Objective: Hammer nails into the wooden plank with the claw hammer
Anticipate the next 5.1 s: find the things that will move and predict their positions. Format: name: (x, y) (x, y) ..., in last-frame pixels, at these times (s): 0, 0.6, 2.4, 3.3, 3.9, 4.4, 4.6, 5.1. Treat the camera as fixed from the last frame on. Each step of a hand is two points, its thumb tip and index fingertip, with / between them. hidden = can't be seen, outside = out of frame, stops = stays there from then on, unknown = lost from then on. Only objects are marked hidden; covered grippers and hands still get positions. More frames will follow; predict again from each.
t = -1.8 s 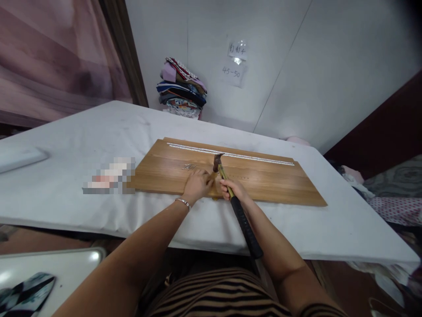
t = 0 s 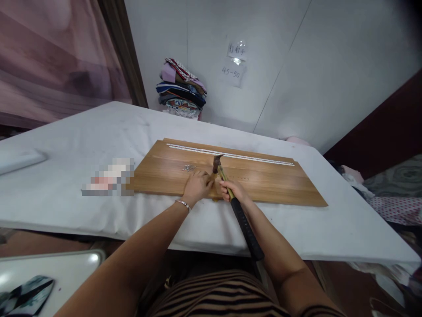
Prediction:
claw hammer with yellow and black handle: (234, 203) (235, 204) (184, 189) (182, 200) stops
left hand: (211, 181)/(211, 184) (210, 181)/(211, 184) (203, 159)/(202, 168) (205, 171)/(205, 179) (211, 170)/(209, 179) stops
right hand: (216, 182)/(224, 187) (216, 182)/(225, 186) (210, 173)/(211, 178) (263, 173)/(266, 173) stops

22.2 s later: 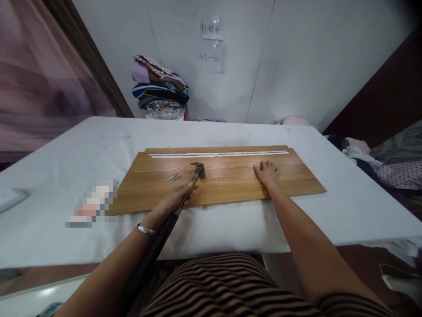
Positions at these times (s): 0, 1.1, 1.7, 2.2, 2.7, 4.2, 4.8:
claw hammer with yellow and black handle: (174, 216) (174, 216) (174, 215) (174, 215) (174, 215) (176, 206) (224, 200)
left hand: (198, 181)/(197, 188) (199, 181)/(197, 188) (197, 181)/(198, 187) (197, 181)/(197, 188) (197, 181)/(198, 188) (192, 171)/(194, 177) (220, 165)/(223, 172)
right hand: (256, 166)/(259, 166) (256, 166)/(259, 166) (256, 166)/(259, 167) (257, 166)/(259, 167) (256, 166)/(259, 166) (258, 166)/(257, 166) (210, 173)/(212, 182)

